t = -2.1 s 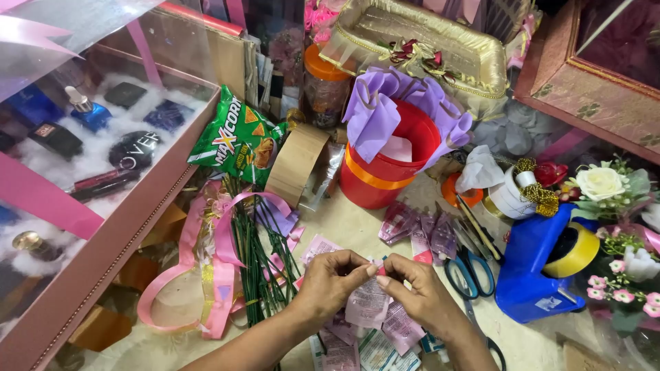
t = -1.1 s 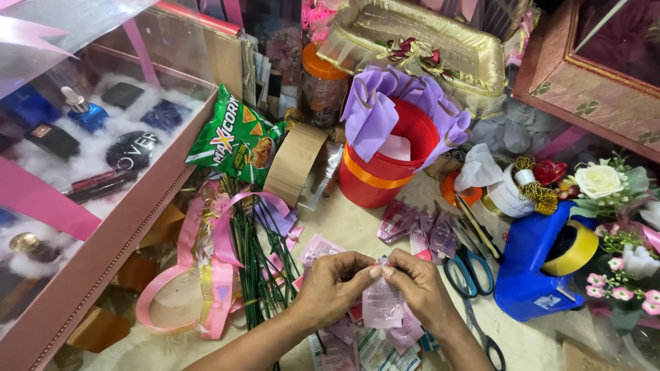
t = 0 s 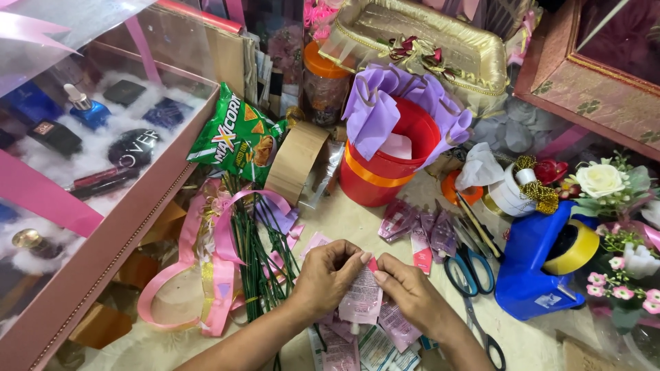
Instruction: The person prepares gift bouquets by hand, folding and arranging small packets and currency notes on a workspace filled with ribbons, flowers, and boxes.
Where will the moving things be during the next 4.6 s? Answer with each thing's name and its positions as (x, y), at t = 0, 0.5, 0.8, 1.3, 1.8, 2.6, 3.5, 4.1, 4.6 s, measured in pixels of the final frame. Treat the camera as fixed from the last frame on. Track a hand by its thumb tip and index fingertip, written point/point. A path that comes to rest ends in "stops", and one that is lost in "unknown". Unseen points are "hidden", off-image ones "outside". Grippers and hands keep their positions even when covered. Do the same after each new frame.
pink spouted cosmetic sachet: (362, 295) (363, 292) (364, 292) (372, 292) (369, 291) (373, 292) stops
left hand: (369, 254)/(364, 267) (367, 254)/(366, 265) (367, 254)/(364, 266) (375, 261)/(378, 268) (373, 266)/(373, 271) (371, 266)/(369, 275) (374, 271)/(375, 277) stops
right hand: (374, 273)/(388, 288) (370, 273)/(386, 289) (370, 272)/(389, 287) (382, 261)/(388, 280) (378, 262)/(381, 277) (586, 279)/(589, 288) (582, 301)/(574, 302) (552, 296)/(547, 311) (556, 298)/(542, 316)

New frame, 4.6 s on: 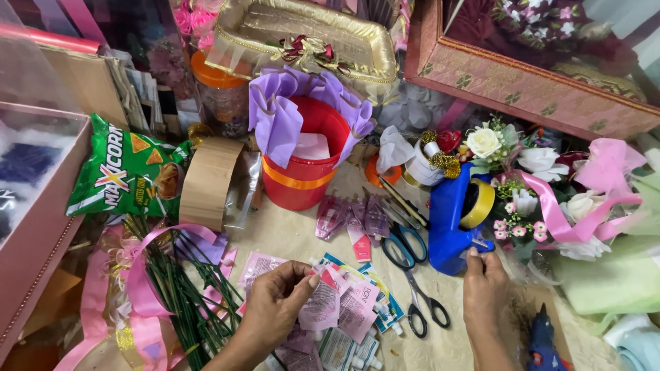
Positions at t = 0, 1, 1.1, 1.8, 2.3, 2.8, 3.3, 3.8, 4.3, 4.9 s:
pink spouted cosmetic sachet: (322, 301) (322, 300) (321, 300) (321, 297) (314, 291) (305, 297) (318, 274) stops
piece of clear tape: hidden (479, 244) (479, 243) (471, 251) (374, 274) (328, 270) (332, 272) (332, 271) (330, 275) (325, 275)
left hand: (317, 276)/(319, 282) (317, 274)/(318, 281) (316, 274)/(318, 281) (316, 273)/(315, 279) (310, 267)/(312, 273) (312, 274)/(306, 276) (312, 280)/(315, 277) (313, 283)/(316, 283) (315, 280)/(312, 286) (315, 282)/(316, 280)
right hand: (474, 250)/(467, 269) (472, 249)/(465, 260) (473, 248)/(470, 272) (474, 254)/(475, 272) (371, 276)/(370, 293) (336, 269)/(353, 297) (339, 273)/(367, 293) (336, 273)/(365, 290) (330, 277)/(356, 289) (327, 272)/(359, 284)

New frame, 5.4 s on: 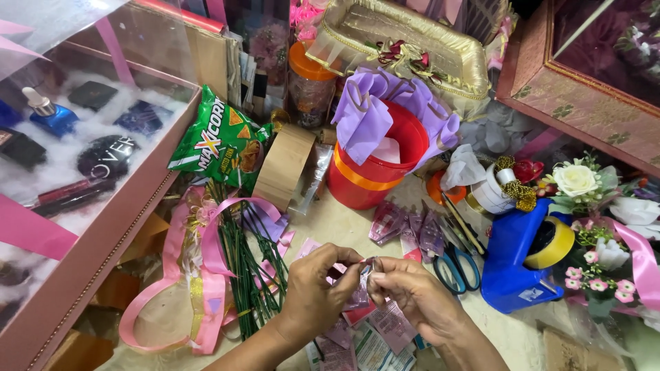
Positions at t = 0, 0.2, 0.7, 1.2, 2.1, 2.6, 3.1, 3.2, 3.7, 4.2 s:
left hand: (357, 264)/(358, 262) (361, 264)/(359, 260) (357, 258)/(358, 257) (357, 262)/(364, 255) (362, 256)/(361, 244) (365, 262)/(357, 249) (371, 263)/(371, 262) (369, 265)/(366, 267) (368, 263)/(365, 267) (367, 263)/(365, 257)
right hand: (372, 277)/(363, 277) (367, 275)/(357, 277) (362, 266)/(360, 284) (365, 264)/(375, 286) (366, 262)/(355, 255) (364, 265)/(362, 280) (373, 258)/(383, 281) (373, 259)/(383, 282) (375, 251)/(380, 272) (373, 256)/(368, 268)

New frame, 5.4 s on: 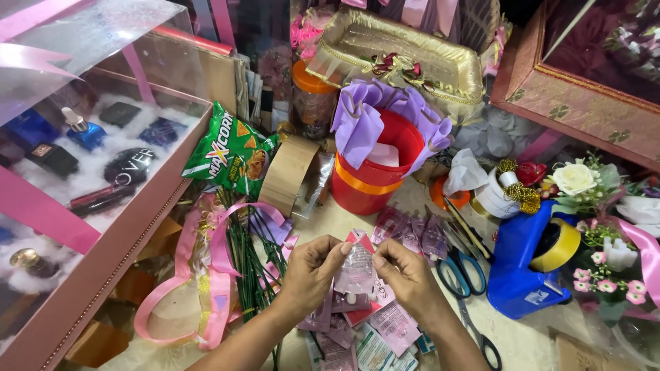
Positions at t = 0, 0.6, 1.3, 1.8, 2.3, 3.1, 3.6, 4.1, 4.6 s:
pink spouted cosmetic sachet: (356, 268) (355, 278) (359, 262) (359, 285) (368, 282) (371, 259) (371, 251) (451, 225) (403, 230)
left hand: (349, 245)/(342, 267) (360, 254)/(357, 256) (352, 242)/(365, 250) (364, 267)/(359, 277) (377, 287)/(382, 279) (348, 254)/(367, 241) (349, 250)/(357, 230) (346, 245)/(352, 225) (344, 251)/(350, 228)
right hand: (374, 257)/(380, 275) (367, 266)/(374, 279) (377, 254)/(378, 262) (374, 255)/(377, 268) (384, 247)/(387, 266) (375, 268)/(374, 276) (372, 262)/(369, 270) (471, 247)/(461, 247) (435, 246)/(432, 246)

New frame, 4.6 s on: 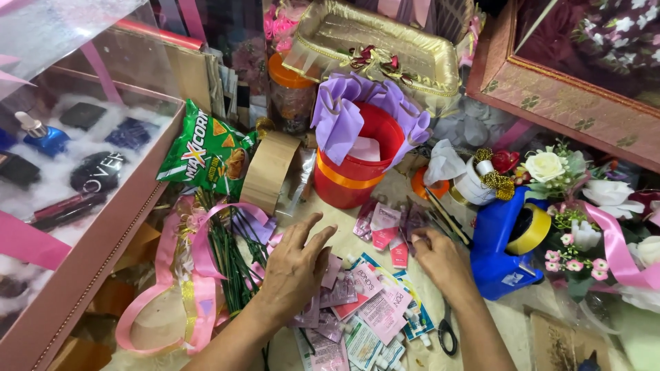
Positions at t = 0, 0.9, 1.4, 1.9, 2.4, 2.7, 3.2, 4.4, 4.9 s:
pink spouted cosmetic sachet: (360, 288) (360, 288) (363, 273) (359, 271) (343, 248) (344, 246) (343, 246) (348, 250) (347, 262)
left hand: (326, 247)/(332, 224) (338, 262)/(339, 238) (348, 294)/(350, 251) (370, 293)/(363, 243) (342, 259)/(344, 254) (358, 276)/(352, 254) (354, 272)/(356, 254) (350, 268)/(352, 260) (350, 270)/(353, 262)
right hand: (415, 237)/(413, 236) (369, 281)/(366, 268) (379, 276)/(379, 270) (360, 276)/(369, 263) (364, 261)/(372, 275) (367, 259)/(370, 276) (358, 268)/(344, 262) (376, 258)/(371, 272) (377, 262)/(373, 274)

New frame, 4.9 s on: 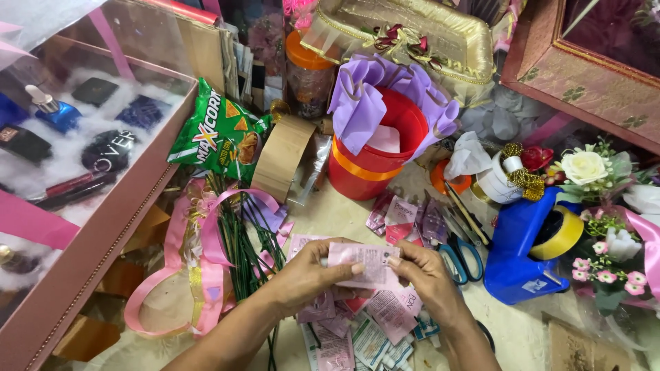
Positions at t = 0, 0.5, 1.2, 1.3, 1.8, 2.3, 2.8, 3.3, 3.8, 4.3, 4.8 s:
pink spouted cosmetic sachet: (363, 266) (363, 274) (354, 274) (357, 277) (355, 281) (361, 287) (360, 289) (362, 290) (365, 294) (364, 272) (363, 274)
left hand: (363, 270)/(367, 260) (358, 260)/(366, 265) (364, 260)/(361, 271) (365, 267)/(367, 272) (366, 268)/(371, 269) (360, 269)/(377, 268) (367, 264)/(376, 275) (370, 271)/(374, 275) (370, 272)/(356, 294) (360, 254)/(363, 256) (357, 250)/(357, 260)
right hand: (392, 262)/(387, 274) (388, 266)/(367, 262) (377, 267)/(389, 286) (379, 261)/(376, 263) (377, 269)/(366, 257) (389, 271)/(375, 268) (384, 271)/(369, 265) (378, 266)/(387, 281) (376, 269)/(385, 286) (380, 262)/(379, 271) (375, 263)/(372, 254)

